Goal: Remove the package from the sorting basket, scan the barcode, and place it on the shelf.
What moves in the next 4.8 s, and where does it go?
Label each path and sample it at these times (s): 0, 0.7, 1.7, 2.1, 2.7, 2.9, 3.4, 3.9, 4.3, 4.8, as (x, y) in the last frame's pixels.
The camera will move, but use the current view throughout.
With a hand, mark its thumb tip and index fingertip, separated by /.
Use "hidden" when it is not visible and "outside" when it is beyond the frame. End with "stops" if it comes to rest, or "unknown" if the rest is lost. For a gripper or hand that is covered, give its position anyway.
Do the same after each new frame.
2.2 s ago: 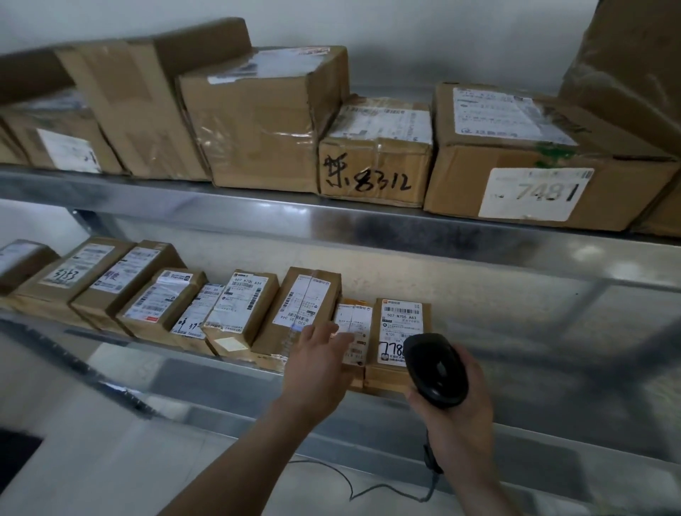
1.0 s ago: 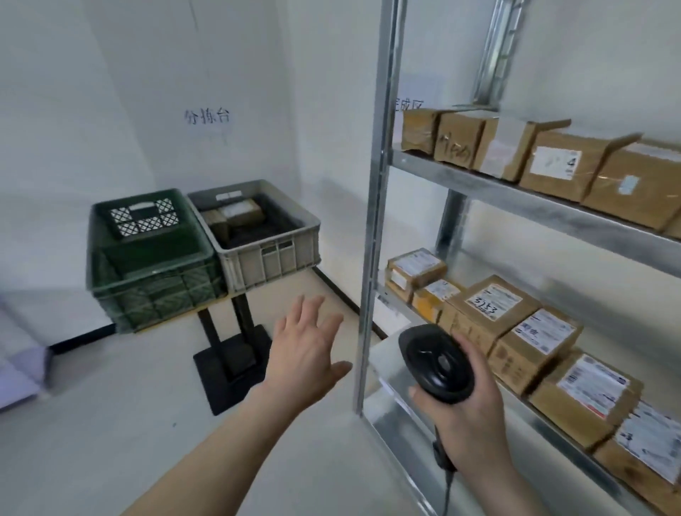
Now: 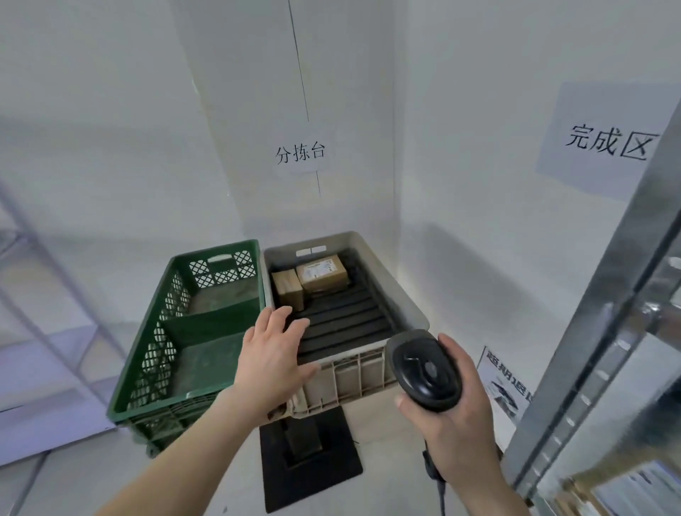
black handheld barcode scanner: (425, 371) (365, 272) (368, 262) (374, 263) (392, 277) (395, 278) (390, 270) (390, 265) (387, 277) (329, 301)
small cardboard box with white and blue label: (287, 288) (287, 288) (296, 292) (349, 329) (355, 323) (356, 324) (357, 288) (365, 255) (363, 259) (346, 271)
left hand: (322, 361)/(306, 313) (305, 284)/(296, 265) (311, 291)/(298, 283) (332, 323)/(344, 304) (343, 333)/(351, 307) (341, 322)/(344, 307) (342, 289)/(350, 265) (354, 266)/(349, 231) (352, 275)/(343, 233) (324, 291)/(324, 244)
right hand: (396, 405)/(428, 340) (346, 293)/(369, 254) (349, 281)/(371, 248) (354, 279)/(380, 250) (374, 295)/(397, 262) (376, 297)/(400, 263) (370, 285)/(397, 258) (369, 285)/(397, 250) (367, 301)/(392, 258) (302, 323)/(340, 282)

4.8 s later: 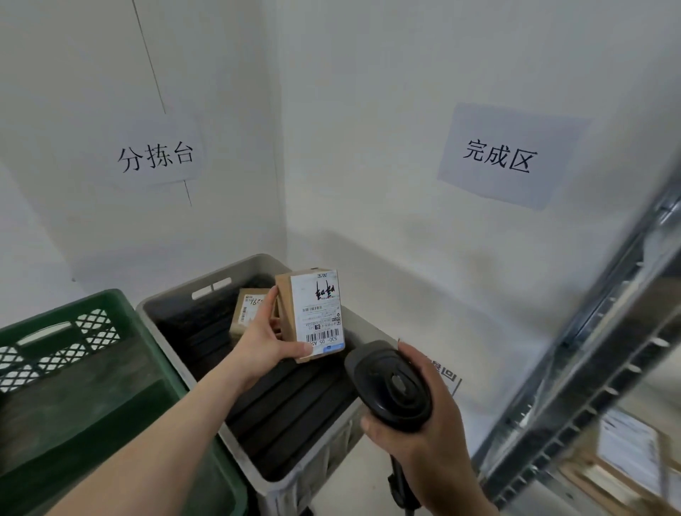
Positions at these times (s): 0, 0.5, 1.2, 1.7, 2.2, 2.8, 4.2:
black handheld barcode scanner: (389, 386) (444, 464) outside hidden hidden hidden hidden
small cardboard box with white and blue label: (311, 314) (349, 334) outside outside hidden hidden hidden
left hand: (309, 354)/(281, 288) (350, 388)/(321, 302) outside outside unknown
right hand: (363, 435)/(388, 352) outside/(445, 415) outside unknown

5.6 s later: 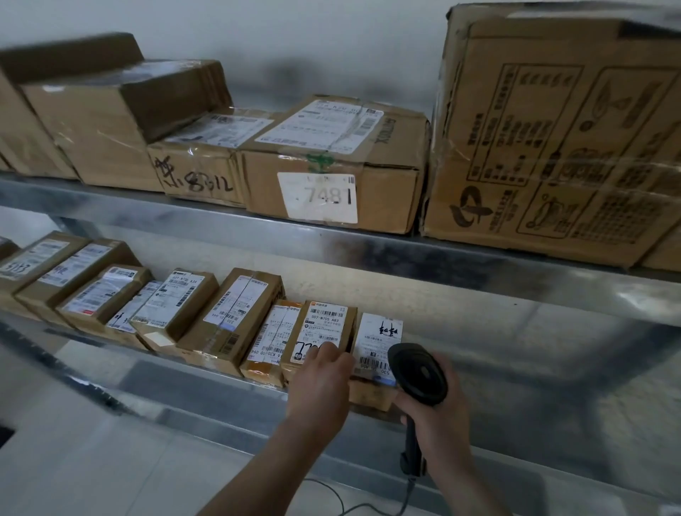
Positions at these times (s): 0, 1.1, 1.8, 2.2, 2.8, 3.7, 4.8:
black handheld barcode scanner: (417, 376) outside outside outside outside outside outside
left hand: (340, 387)/(353, 367) outside outside outside outside outside outside
right hand: (386, 397)/(414, 353) outside outside outside outside outside outside

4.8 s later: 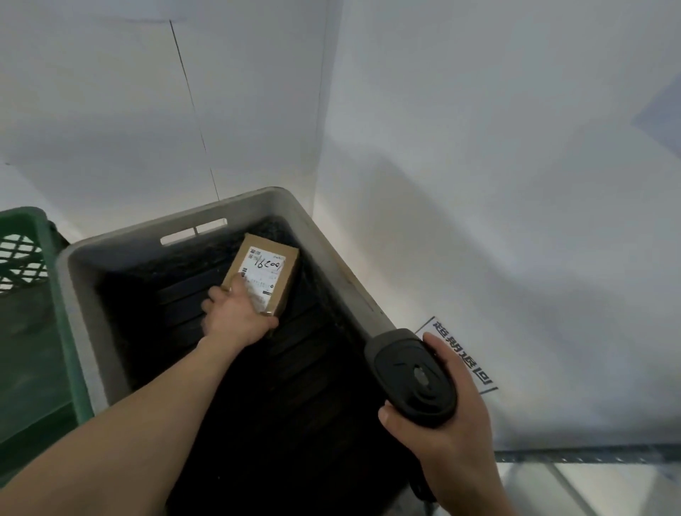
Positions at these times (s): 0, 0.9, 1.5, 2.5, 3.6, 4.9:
black handheld barcode scanner: (412, 379) (432, 403) outside hidden hidden hidden
cardboard box with label marked 16200: (261, 277) (292, 353) (331, 396) outside hidden hidden
left hand: (277, 324)/(238, 282) (263, 388)/(265, 327) (317, 414)/(316, 355) outside unknown
right hand: (378, 426)/(415, 342) (396, 460)/(434, 364) outside/(520, 513) unknown

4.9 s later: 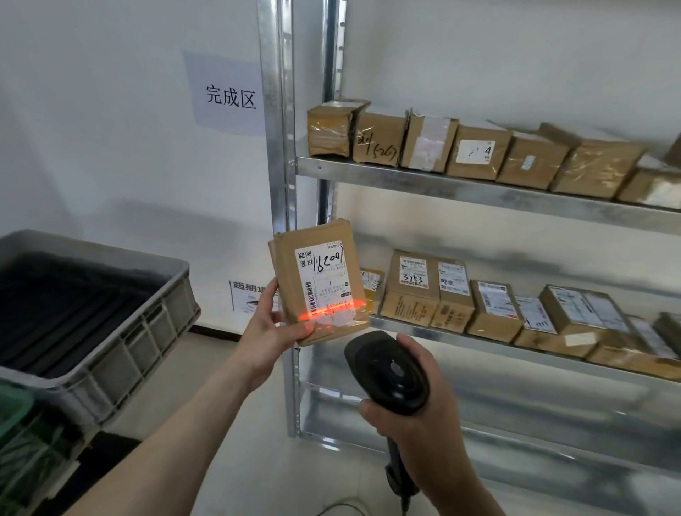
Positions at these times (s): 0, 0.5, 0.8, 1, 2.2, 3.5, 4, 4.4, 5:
black handheld barcode scanner: (387, 373) (501, 379) (564, 381) (603, 385) (623, 423) (657, 431) outside outside outside
cardboard box with label marked 16200: (320, 282) (396, 282) (473, 289) (508, 293) (514, 353) (549, 375) (658, 355) outside outside
left hand: (315, 331)/(288, 277) (399, 330)/(356, 272) (475, 346)/(431, 275) (507, 352)/(468, 276) (499, 355)/(483, 310) (523, 356)/(523, 334) (646, 353)/(616, 320) outside/(660, 317) outside/(668, 312)
right hand: (357, 416)/(382, 343) (486, 430)/(492, 347) (550, 431)/(551, 354) (592, 434)/(588, 357) (611, 478)/(616, 387) (649, 487)/(642, 394) outside outside outside

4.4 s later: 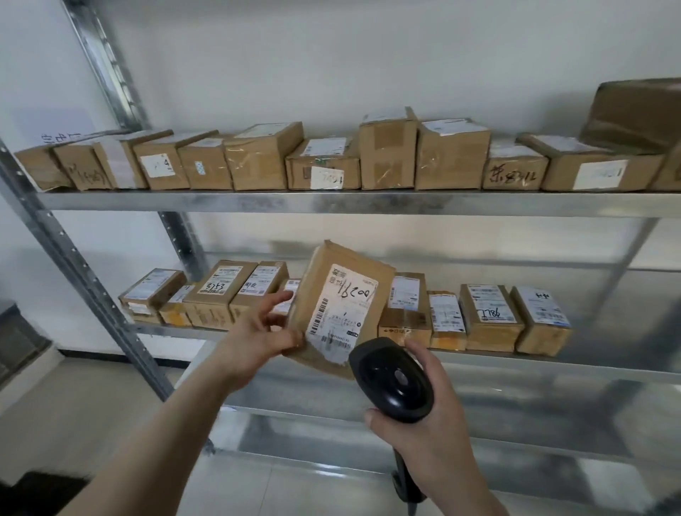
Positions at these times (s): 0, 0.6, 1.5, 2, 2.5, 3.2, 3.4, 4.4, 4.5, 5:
black handheld barcode scanner: (392, 381) (400, 367) (420, 356) (546, 342) (639, 353) (635, 343) (621, 338) (565, 314) (562, 310) (586, 311)
cardboard box with label marked 16200: (339, 310) (352, 288) (382, 286) (455, 277) (507, 279) (518, 277) (509, 276) (477, 270) (474, 269) (485, 265)
left hand: (305, 344)/(297, 297) (343, 338)/(323, 290) (365, 329)/(355, 285) (453, 321)/(419, 278) (511, 325)/(471, 280) (515, 319)/(483, 275) (505, 318)/(475, 273) (475, 303)/(446, 268) (473, 301)/(445, 268) (498, 303)/(454, 269)
right hand: (358, 424)/(393, 343) (363, 405)/(399, 339) (393, 389)/(420, 332) (524, 378)/(541, 319) (628, 391)/(623, 325) (618, 380)/(625, 318) (603, 374)/(612, 314) (544, 347)/(560, 293) (545, 342)/(560, 287) (582, 353)/(563, 300)

